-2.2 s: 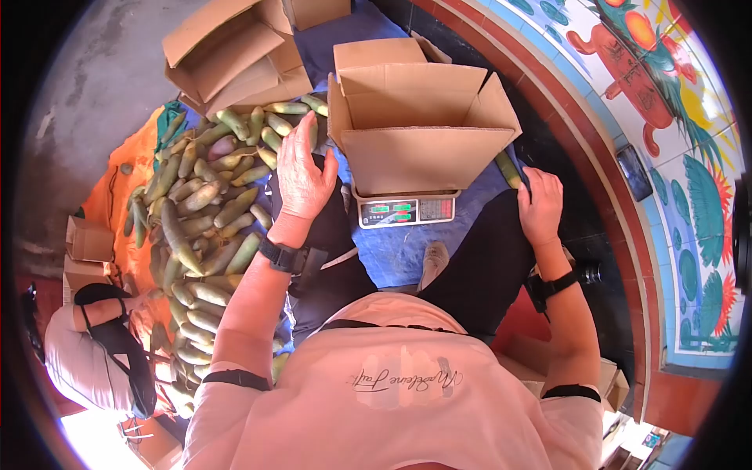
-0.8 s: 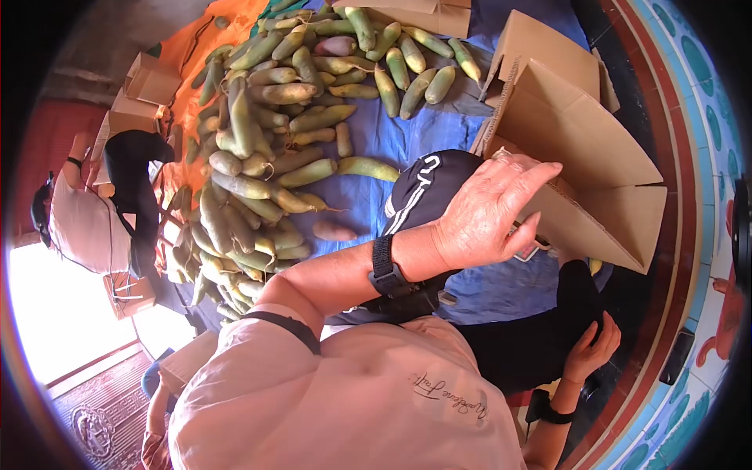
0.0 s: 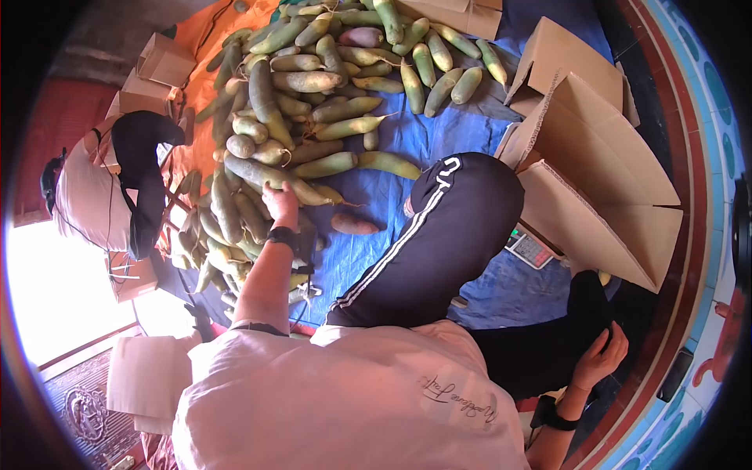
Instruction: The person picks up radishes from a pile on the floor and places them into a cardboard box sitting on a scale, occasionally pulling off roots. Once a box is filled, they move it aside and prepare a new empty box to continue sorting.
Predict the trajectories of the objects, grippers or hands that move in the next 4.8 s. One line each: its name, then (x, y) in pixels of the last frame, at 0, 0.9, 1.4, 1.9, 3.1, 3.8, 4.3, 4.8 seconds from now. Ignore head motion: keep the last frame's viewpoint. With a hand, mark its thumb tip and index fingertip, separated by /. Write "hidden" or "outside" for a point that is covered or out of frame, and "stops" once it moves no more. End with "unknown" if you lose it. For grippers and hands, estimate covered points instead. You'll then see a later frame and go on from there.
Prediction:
long gray-green radish: (256, 173) (252, 179) (267, 191) (500, 380) (607, 204) (598, 205) (592, 207) hidden
left hand: (287, 182)/(266, 181) (268, 174)/(271, 183) (291, 192)/(305, 197) (461, 336)/(483, 292) (547, 226)/(559, 177) unknown
right hand: (610, 331)/(616, 322) (607, 322)/(612, 313) (606, 325)/(612, 317) (597, 337)/(639, 333) (625, 230)/(639, 224) (610, 219)/(625, 218) (605, 214)/(611, 216) (609, 212)/(606, 214)

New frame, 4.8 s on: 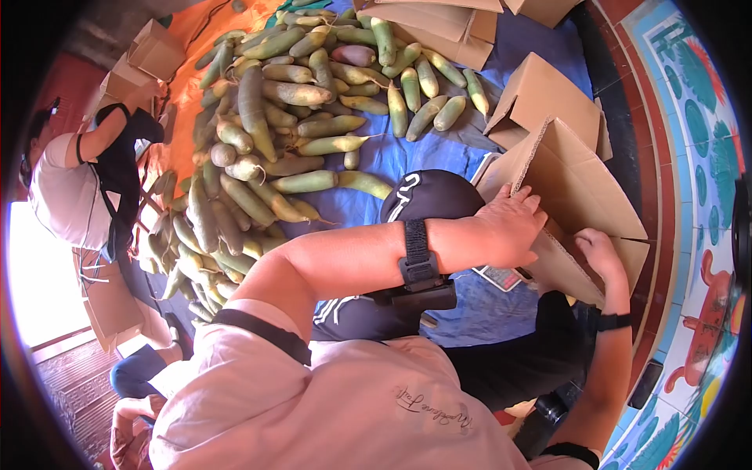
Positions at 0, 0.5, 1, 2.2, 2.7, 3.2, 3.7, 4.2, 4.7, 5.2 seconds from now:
plump green radish with a curled root: (244, 168) (244, 168) (244, 168) (304, 161) (588, 330) (566, 354) (570, 376) (608, 253) (580, 234) (563, 234)
thick smooth green radish: (305, 182) (305, 182) (305, 182) (305, 182) (305, 182) (305, 182) (305, 182) (311, 195) (316, 207) (328, 202)
right hand: (579, 240)/(576, 241) (597, 279)/(600, 266) (599, 323)/(606, 311) (590, 320)/(592, 310) (517, 307)/(556, 266) (513, 351)/(556, 305) (522, 366)/(563, 315) (596, 301)/(620, 270) (586, 250)/(598, 245) (566, 251)/(578, 239)

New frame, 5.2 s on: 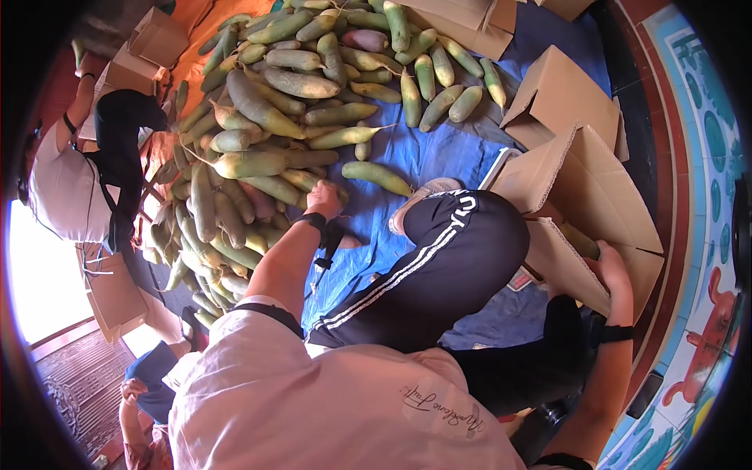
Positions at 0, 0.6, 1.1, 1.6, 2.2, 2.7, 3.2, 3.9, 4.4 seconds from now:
plump green radish with a curled root: (580, 242) hidden hidden hidden hidden hidden hidden hidden (596, 225)
thick smooth green radish: (336, 195) (333, 190) (434, 172) (534, 326) (544, 327) (542, 313) (634, 257) (601, 253) hidden
fat green radish with a pale yellow end: (250, 164) (250, 164) (250, 164) (250, 164) (250, 164) (250, 164) (250, 164) (250, 164) (259, 177)
left hand: (335, 207)/(332, 185) (328, 193)/(315, 172) (316, 171)/(343, 132) (485, 296)/(503, 247) (506, 287)/(520, 248) (501, 275)/(515, 242) (391, 183)/(398, 174) (226, 178)/(222, 155) (258, 204)/(232, 191)
right hand: (582, 260)/(595, 247) (613, 257)/(617, 248) (617, 328)/(645, 302) (537, 367)/(588, 330) unknown

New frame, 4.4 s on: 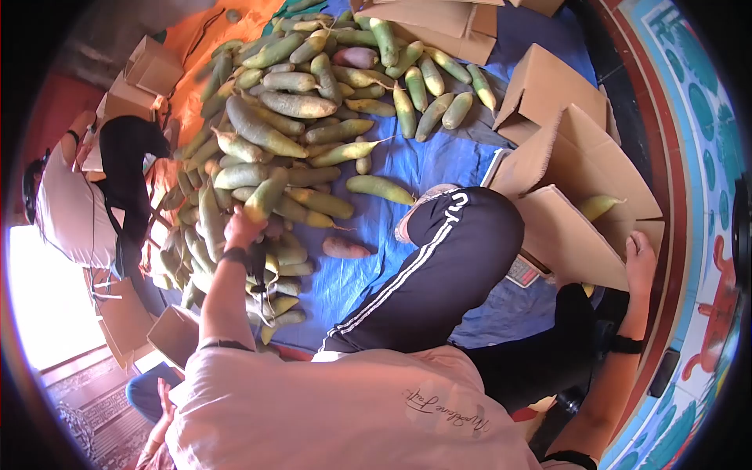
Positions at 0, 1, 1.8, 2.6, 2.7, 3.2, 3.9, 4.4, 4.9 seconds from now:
fat green radish with a pale yellow end: (266, 196) (624, 331) (634, 263) hidden hidden hidden hidden hidden hidden
green radish with a pale tip and thin root: hidden hidden hidden (299, 227) (299, 227) (299, 227) (275, 179) (347, 184) (645, 410)
left hand: (266, 223)/(240, 212) (572, 332)/(561, 295) (557, 249)/(571, 208) (555, 248)/(572, 208) (557, 248)/(574, 206) (400, 157)/(396, 123) (256, 197)/(250, 196) (299, 172)/(297, 195) (545, 301)/(507, 323)
right hand: (629, 242)/(631, 234) (621, 354)/(650, 286) (636, 274)/(659, 260) (636, 287)/(639, 283) (633, 307)/(636, 302) (612, 328)/(616, 324) (608, 320)/(611, 317) (609, 324)/(612, 324) (590, 349)/(639, 329)

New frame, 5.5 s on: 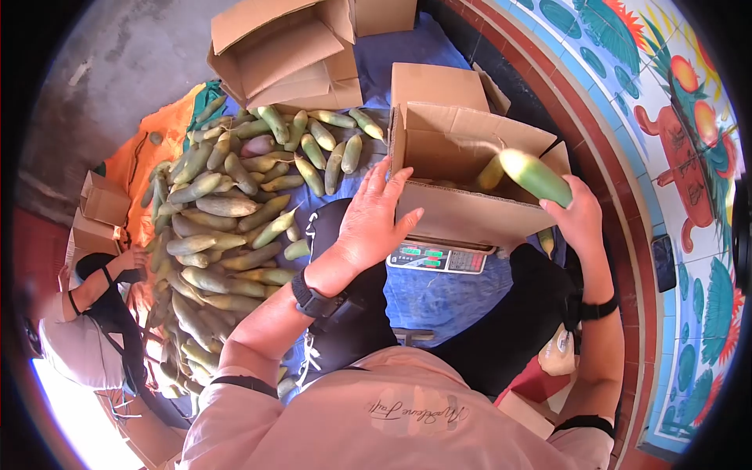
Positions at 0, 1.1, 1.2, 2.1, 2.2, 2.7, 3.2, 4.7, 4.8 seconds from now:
tapered green radish with a yellowish tip: hidden hidden hidden (240, 303) (240, 303) (250, 316) (262, 285) (513, 174) (499, 173)
left hand: (415, 210)/(405, 165) (390, 215)/(386, 187) (344, 212)/(336, 187) (222, 313)/(211, 298) (224, 315)/(213, 299) (244, 326)/(241, 323) (252, 291)/(248, 302) (429, 234)/(425, 194) (433, 234)/(427, 196)
right hand: (548, 202)/(564, 180) (553, 253)/(555, 243) (542, 264)/(544, 254) (540, 259)/(540, 251) (540, 259)/(541, 250) (541, 258)/(541, 251) (545, 261)/(546, 254) (531, 193)/(540, 175) (521, 185)/(527, 170)

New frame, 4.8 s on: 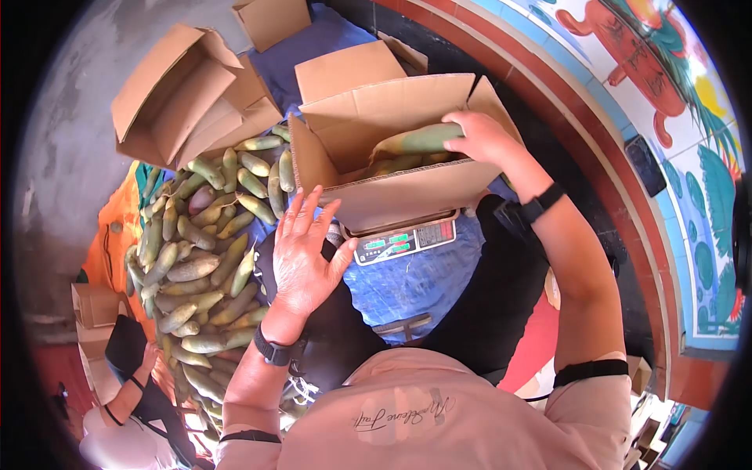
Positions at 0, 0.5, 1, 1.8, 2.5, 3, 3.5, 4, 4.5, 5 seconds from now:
tapered green radish with a yellowish tip: (419, 140) (405, 172) (405, 172) (405, 172) (405, 172) (405, 172) (405, 172) (405, 172) (405, 172) hidden
long dark green radish with a yellow tip: hidden hidden hidden hidden (269, 328) (269, 328) (329, 323) (324, 323) (256, 291) (288, 149)
left hand: (354, 241)/(335, 204) (350, 239)/(338, 211) (350, 231)/(350, 211) (361, 241)/(349, 221) (243, 331)/(228, 325) (299, 325)/(290, 322) (323, 304)/(313, 302) (327, 314)/(315, 308) (246, 294)/(236, 289) (246, 148)/(262, 139)
right hand: (449, 143)/(451, 123) (595, 208)/(593, 196) (584, 301)/(585, 294) (505, 217)/(502, 206) (510, 217)/(508, 207) (506, 217)/(505, 208) (513, 220)/(511, 213) (506, 217)/(504, 211) (511, 220)/(510, 213) (517, 226)/(517, 220)

